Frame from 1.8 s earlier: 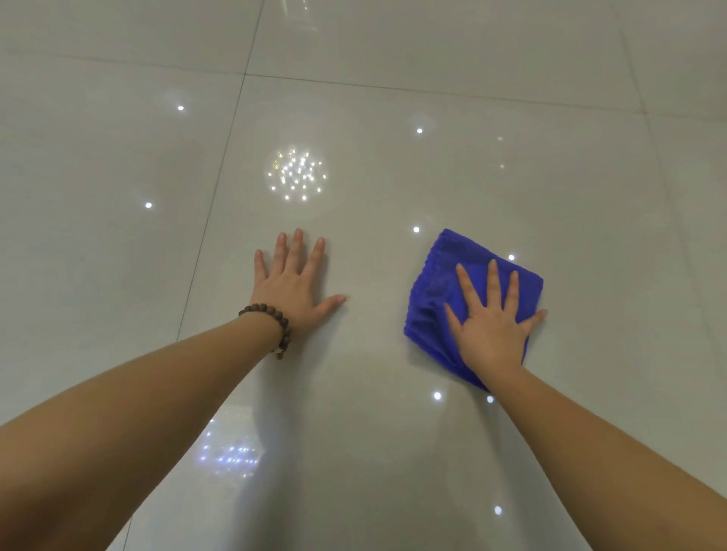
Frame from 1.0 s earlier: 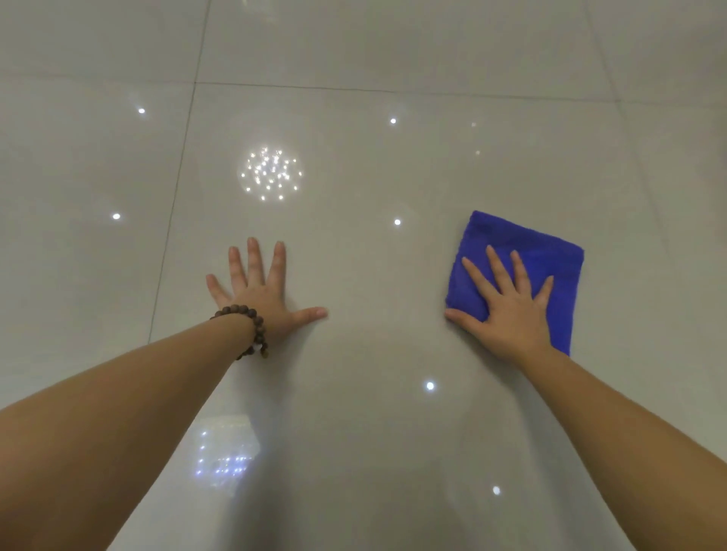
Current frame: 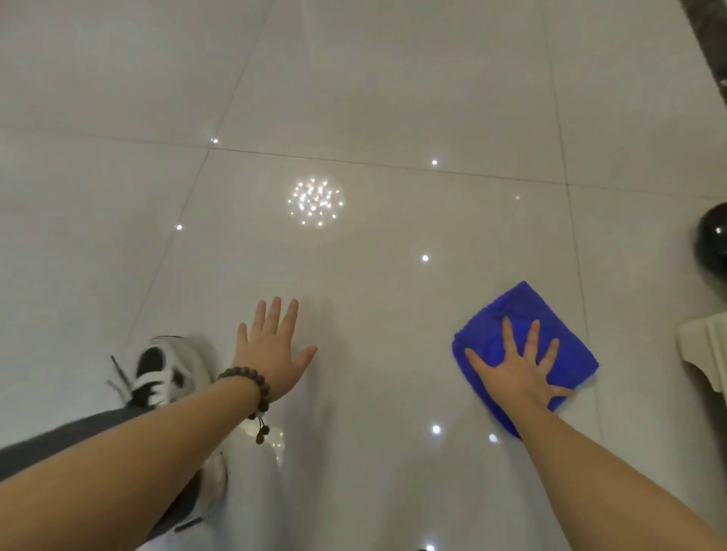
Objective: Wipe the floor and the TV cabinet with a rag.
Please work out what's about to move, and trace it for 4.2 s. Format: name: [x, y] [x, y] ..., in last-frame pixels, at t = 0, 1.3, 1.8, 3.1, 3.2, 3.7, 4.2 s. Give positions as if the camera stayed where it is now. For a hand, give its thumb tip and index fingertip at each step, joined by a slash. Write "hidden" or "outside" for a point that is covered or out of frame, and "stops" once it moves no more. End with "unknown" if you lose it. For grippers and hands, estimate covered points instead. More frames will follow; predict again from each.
blue cleaning rag: [523, 352] [477, 293] [473, 238] [374, 114] [375, 114] [345, 98] [354, 101]
left hand: [313, 339]/[291, 295] [321, 268]/[323, 237] [317, 188]/[306, 159] [331, 142]/[323, 119] stops
right hand: [463, 347]/[508, 318] [443, 296]/[466, 270] [446, 243]/[468, 223] [352, 125]/[364, 108] [364, 127]/[366, 112] [333, 112]/[332, 92] [340, 115]/[342, 93]

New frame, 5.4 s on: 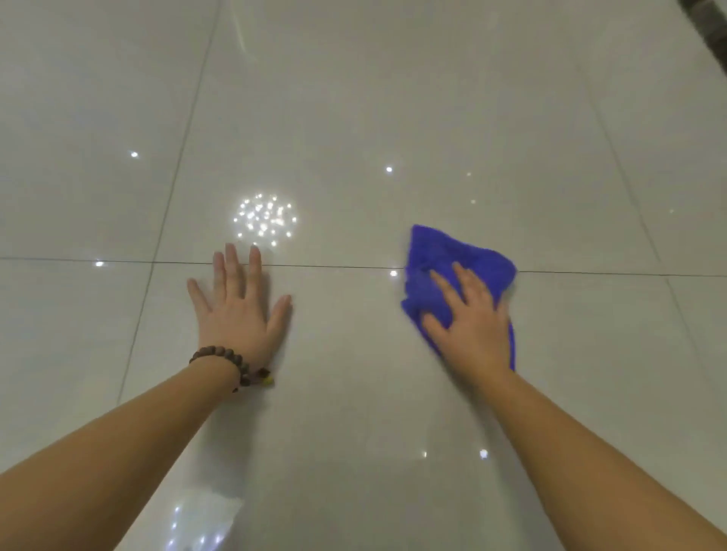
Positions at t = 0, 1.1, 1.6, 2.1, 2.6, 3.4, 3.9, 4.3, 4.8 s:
blue cleaning rag: [458, 293] [346, 149] [233, 117] [287, 126] [351, 185] [296, 204] [297, 249] [80, 396] outside
left hand: [286, 294]/[251, 249] [210, 297]/[152, 280] [210, 298]/[159, 284] [209, 298]/[155, 283] [203, 295]/[141, 273] [207, 298]/[147, 275] [170, 315]/[101, 292] outside outside
right hand: [424, 312]/[437, 274] [311, 156]/[336, 136] [197, 135]/[217, 114] [256, 131]/[278, 109] [320, 204]/[339, 177] [269, 236]/[276, 206] [279, 285]/[276, 248] [67, 456]/[64, 409] outside

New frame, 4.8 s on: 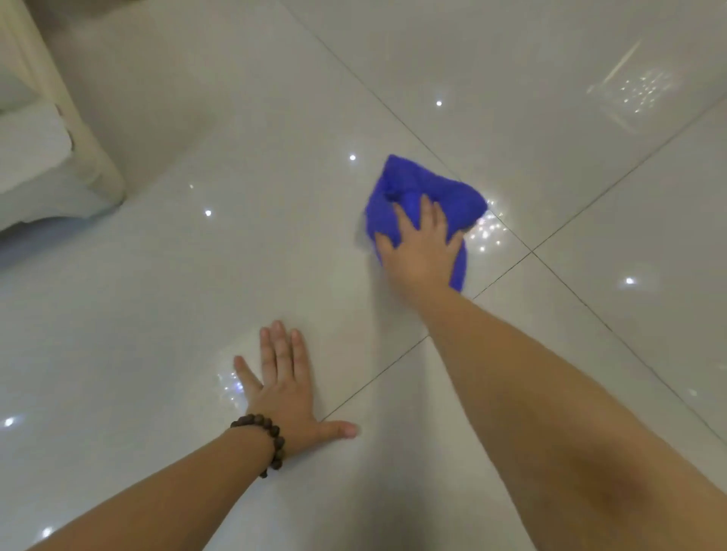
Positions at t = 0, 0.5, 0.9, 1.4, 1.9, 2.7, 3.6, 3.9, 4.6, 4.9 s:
blue cleaning rag: [424, 216] [408, 266] [578, 296] [531, 353] [546, 394] [182, 478] [154, 499] [299, 275] [186, 447] [534, 416]
left hand: [366, 422]/[284, 329] [367, 421]/[287, 328] [366, 420]/[288, 328] [364, 425]/[292, 330] [256, 468]/[192, 399] outside/[81, 453] outside/[99, 454] outside/[84, 455] outside/[73, 457] [185, 517]/[136, 412]
right hand: [388, 229]/[408, 199] [373, 287]/[386, 250] [526, 301]/[553, 282] [484, 376]/[503, 339] [491, 409]/[512, 372] [174, 540]/[164, 485] outside/[132, 504] [256, 297]/[284, 265] [180, 505]/[172, 449] [480, 410]/[524, 385]

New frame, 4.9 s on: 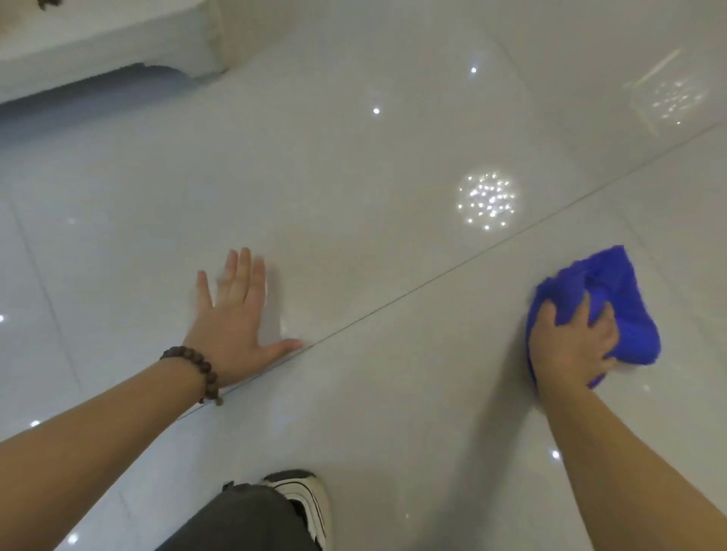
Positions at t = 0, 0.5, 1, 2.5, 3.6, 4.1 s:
blue cleaning rag: [592, 316] [658, 394] outside outside outside outside
left hand: [306, 338]/[255, 255] [550, 388]/[528, 296] outside outside outside outside
right hand: [547, 305]/[582, 295] [603, 378]/[638, 366] outside outside outside outside

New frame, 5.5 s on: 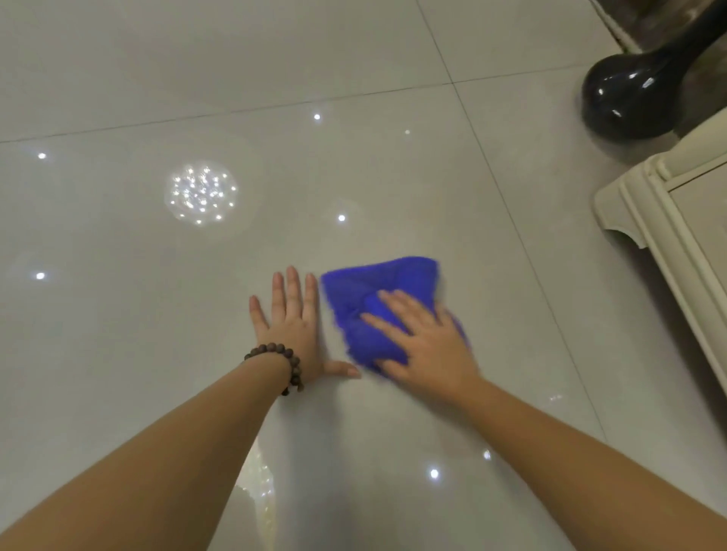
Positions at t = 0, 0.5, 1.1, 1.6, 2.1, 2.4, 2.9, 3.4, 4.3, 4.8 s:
blue cleaning rag: [386, 314] [401, 351] [460, 344] [439, 359] [591, 432] [406, 495] outside outside [155, 466] [171, 481]
left hand: [362, 367]/[308, 274] [361, 366]/[307, 273] [371, 418]/[314, 326] outside/[273, 433] outside/[274, 432] outside/[274, 435] outside outside outside outside
right hand: [381, 357]/[372, 312] [392, 403]/[384, 352] [432, 383]/[432, 337] [397, 393]/[413, 349] [532, 428]/[568, 406] outside/[387, 495] outside outside/[486, 531] [151, 514]/[161, 450] [152, 534]/[152, 479]

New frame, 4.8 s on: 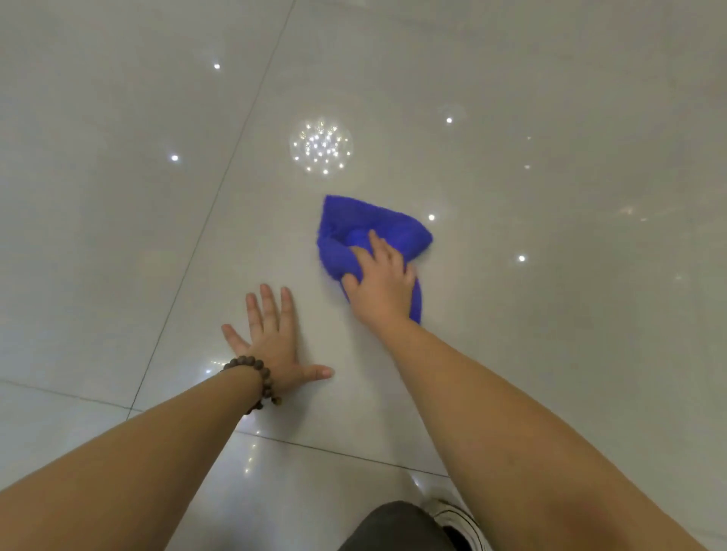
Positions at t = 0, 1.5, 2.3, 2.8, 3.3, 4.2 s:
blue cleaning rag: [371, 249] [160, 235] [131, 327] [421, 277] [238, 363] [474, 435]
left hand: [338, 367]/[282, 286] [179, 406]/[62, 356] [180, 408]/[82, 359] [171, 417]/[62, 358] [179, 415]/[71, 358] [427, 491]/[407, 377]
right hand: [348, 274]/[356, 243] [144, 278]/[147, 245] [115, 382]/[124, 351] [385, 271]/[411, 257] [223, 421]/[229, 385] [435, 473]/[454, 435]

